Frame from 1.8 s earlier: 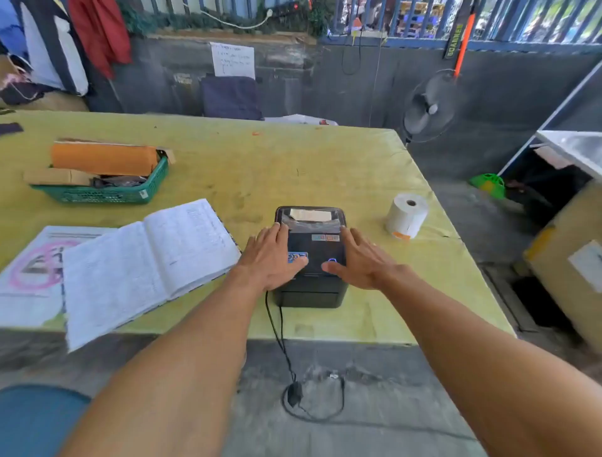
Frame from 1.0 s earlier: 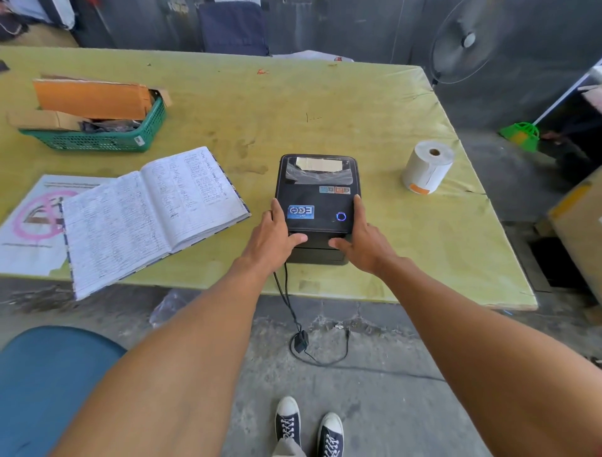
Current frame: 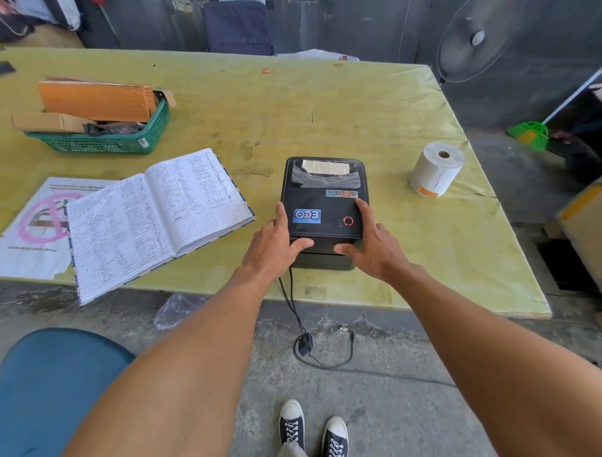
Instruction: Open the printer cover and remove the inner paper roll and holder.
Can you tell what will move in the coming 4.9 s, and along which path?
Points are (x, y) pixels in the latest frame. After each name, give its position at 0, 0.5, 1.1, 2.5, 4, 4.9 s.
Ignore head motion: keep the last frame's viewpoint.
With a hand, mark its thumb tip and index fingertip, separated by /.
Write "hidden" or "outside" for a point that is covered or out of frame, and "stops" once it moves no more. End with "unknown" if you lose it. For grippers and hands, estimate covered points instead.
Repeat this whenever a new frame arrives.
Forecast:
black printer cover: (325, 199) (329, 174) (328, 128) (327, 118) stops
brown cardboard core: hidden hidden (317, 188) (320, 190) (396, 211) (428, 242)
black plastic spindle: hidden hidden (319, 188) (320, 187) (401, 206) (473, 234)
black holder end plate: hidden hidden (344, 188) (346, 188) (421, 216) (478, 246)
black holder end plate: hidden hidden (293, 184) (295, 186) (363, 196) (399, 241)
left hand: (312, 236)/(276, 199) (314, 172)/(282, 152) (308, 106)/(285, 111) (286, 198)/(288, 179) (390, 203)/(379, 206) (423, 236)/(405, 241)
right hand: (336, 246)/(358, 199) (345, 179)/(364, 157) (345, 103)/(371, 97) (354, 196)/(357, 183) (419, 210)/(410, 220) (462, 251)/(478, 251)

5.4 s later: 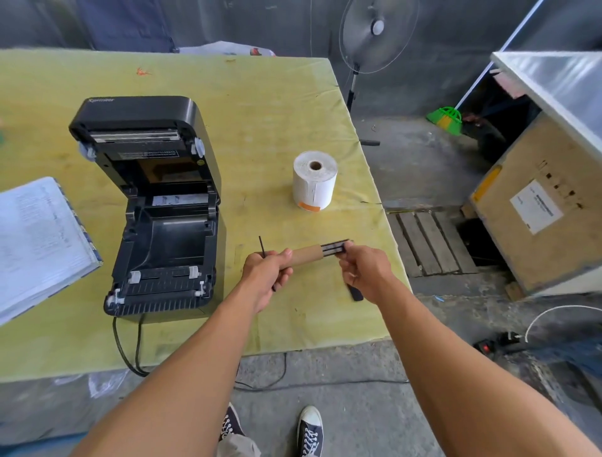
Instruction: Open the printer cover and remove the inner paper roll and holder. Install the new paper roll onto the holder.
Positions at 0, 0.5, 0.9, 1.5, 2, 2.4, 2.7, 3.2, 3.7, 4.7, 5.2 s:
brown cardboard core: (299, 256) (284, 253) (284, 249) (331, 242) (301, 280) stops
black plastic spindle: (332, 249) (331, 281) (326, 287) stops
black holder end plate: (265, 260) (248, 256) (251, 255) (277, 266) (269, 284) (271, 288) stops
white paper roll: (314, 180) (314, 180) (314, 180) (314, 180) (314, 180) (314, 180) (314, 180) (314, 180) (314, 180) (313, 166) (289, 181)
orange tape strip: (309, 207) (309, 207) (309, 207) (309, 207) (309, 207) (309, 207) (309, 207) (309, 207) (309, 207) (329, 180) (308, 174)
left hand: (292, 253)/(282, 257) (275, 251)/(272, 256) (275, 247)/(272, 252) (278, 256)/(290, 259) (266, 281)/(266, 281) (268, 285)/(256, 281) (266, 285)/(253, 279) (253, 252)/(251, 240) (279, 195)/(283, 181) (313, 156)/(304, 165) (279, 165)/(277, 178)
right hand: (345, 246)/(339, 252) (331, 252)/(328, 254) (330, 239)/(334, 245) (338, 228)/(335, 234) (295, 270)/(306, 258) (296, 272)/(299, 255) (295, 272)/(300, 254) (313, 243)/(329, 230) (322, 224)/(344, 211) (329, 170)/(334, 160) (317, 165)/(309, 165)

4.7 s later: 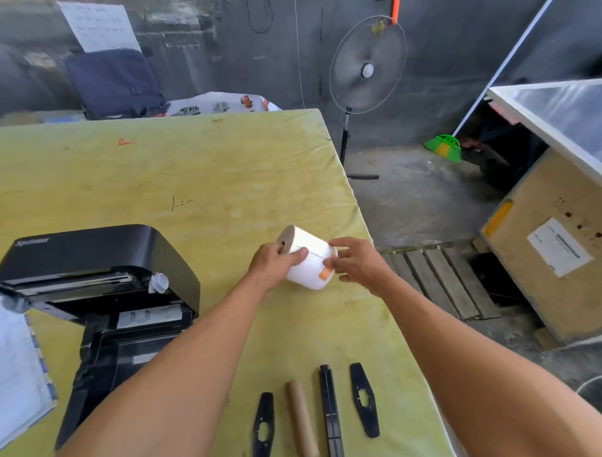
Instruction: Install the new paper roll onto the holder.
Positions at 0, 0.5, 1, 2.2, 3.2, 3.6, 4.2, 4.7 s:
white paper roll: (307, 257) (277, 287) (260, 332) (287, 292) (270, 321) (266, 358) (266, 356) (277, 321)
orange tape strip: (326, 271) (300, 284) (280, 349) (331, 318) hidden hidden hidden (331, 322)
left hand: (305, 250)/(296, 256) (264, 273)/(264, 284) (242, 314)/(242, 319) (273, 279)/(266, 290) (252, 290)/(252, 311) (231, 340)/(244, 343) (242, 330)/(251, 335) (252, 305)/(255, 308)
right hand: (325, 264)/(331, 246) (310, 273)/(299, 276) (300, 336)/(294, 345) (329, 317)/(339, 291) (281, 339)/(290, 312) (280, 357)/(292, 350) (292, 342)/(290, 350) (326, 382)/(335, 371)

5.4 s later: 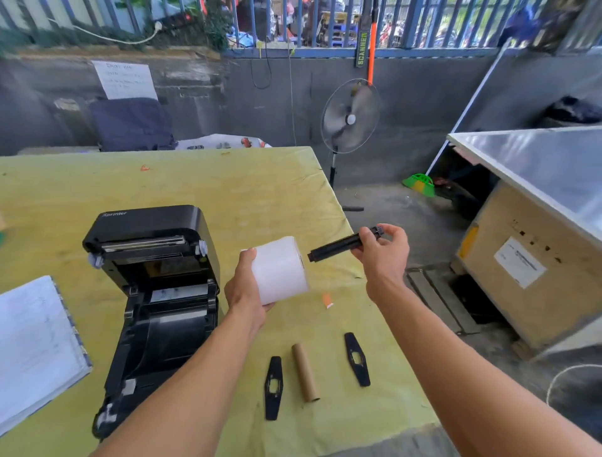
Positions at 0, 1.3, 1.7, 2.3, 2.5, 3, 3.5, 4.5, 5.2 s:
black plastic spindle: (344, 244) (319, 269) (329, 277) (330, 280) (330, 280) (327, 284) (332, 290) (279, 284) (281, 288)
black holder end plate: (357, 359) (357, 359) (357, 359) (354, 355) (345, 322) (330, 282) (330, 287) (340, 266) (340, 268)
white paper roll: (276, 270) (290, 272) (298, 279) (300, 284) (300, 284) (295, 287) (300, 288) (311, 279) (312, 283)
left hand: (257, 251)/(259, 264) (269, 249)/(271, 265) (280, 255)/(280, 271) (285, 262)/(283, 279) (284, 262)/(282, 279) (278, 261)/(274, 281) (284, 263)/(281, 281) (266, 260)/(279, 277) (274, 380)/(259, 365)
right hand: (365, 230)/(377, 227) (326, 265)/(324, 265) (351, 273)/(343, 278) (353, 357)/(358, 349) (343, 322)/(343, 328) (339, 299)/(319, 289) (335, 286)/(331, 290) (321, 259)/(333, 274) (320, 264)/(331, 279)

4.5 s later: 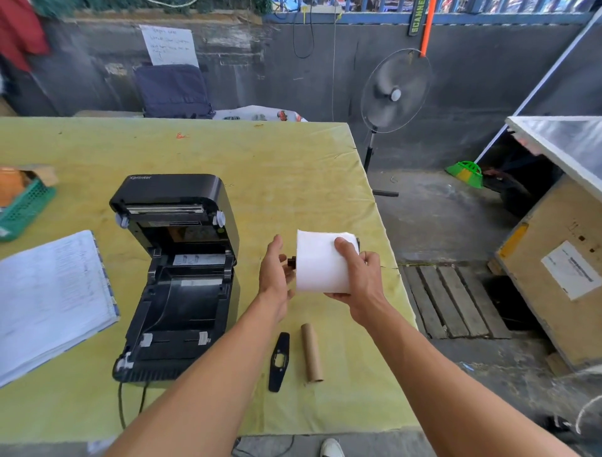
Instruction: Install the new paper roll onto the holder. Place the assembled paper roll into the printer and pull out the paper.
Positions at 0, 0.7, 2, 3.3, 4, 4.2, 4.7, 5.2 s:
black holder end plate: (357, 253) (356, 254) (320, 311) hidden hidden hidden hidden hidden
black holder end plate: (279, 361) (273, 357) (258, 298) hidden hidden hidden hidden hidden
white paper roll: (325, 262) (327, 266) (297, 302) (155, 296) (168, 287) (170, 286) (177, 285) (179, 289)
left hand: (281, 238)/(294, 256) (279, 355)/(267, 339) (270, 299)/(277, 306) (132, 298)/(140, 301) (152, 292)/(151, 300) (154, 290)/(152, 295) (157, 290)/(164, 284) (161, 295)/(164, 286)
right hand: (338, 243)/(350, 260) (337, 248)/(348, 265) (310, 281)/(329, 296) (157, 293)/(194, 279) (176, 284)/(196, 280) (177, 283)/(195, 280) (181, 283)/(203, 281) (183, 289)/(202, 286)

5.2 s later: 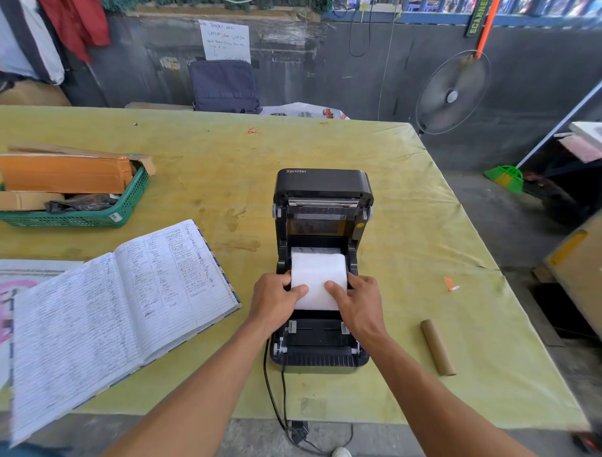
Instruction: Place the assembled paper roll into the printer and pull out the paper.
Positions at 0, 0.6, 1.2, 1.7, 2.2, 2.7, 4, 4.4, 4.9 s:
left hand: (306, 284)/(302, 276) (304, 277)/(294, 244) (305, 293)/(305, 258) (300, 297)/(303, 278) (287, 318)/(309, 280) (284, 317)/(307, 290) (296, 318)/(305, 321) (299, 319)/(305, 322) (286, 339)/(295, 336)
right hand: (328, 280)/(334, 278) (323, 283)/(344, 242) (328, 297)/(331, 263) (335, 304)/(331, 292) (346, 326)/(339, 324) (343, 323)/(333, 313) (341, 328)/(333, 324) (339, 332)/(338, 333) (339, 342)/(334, 345)

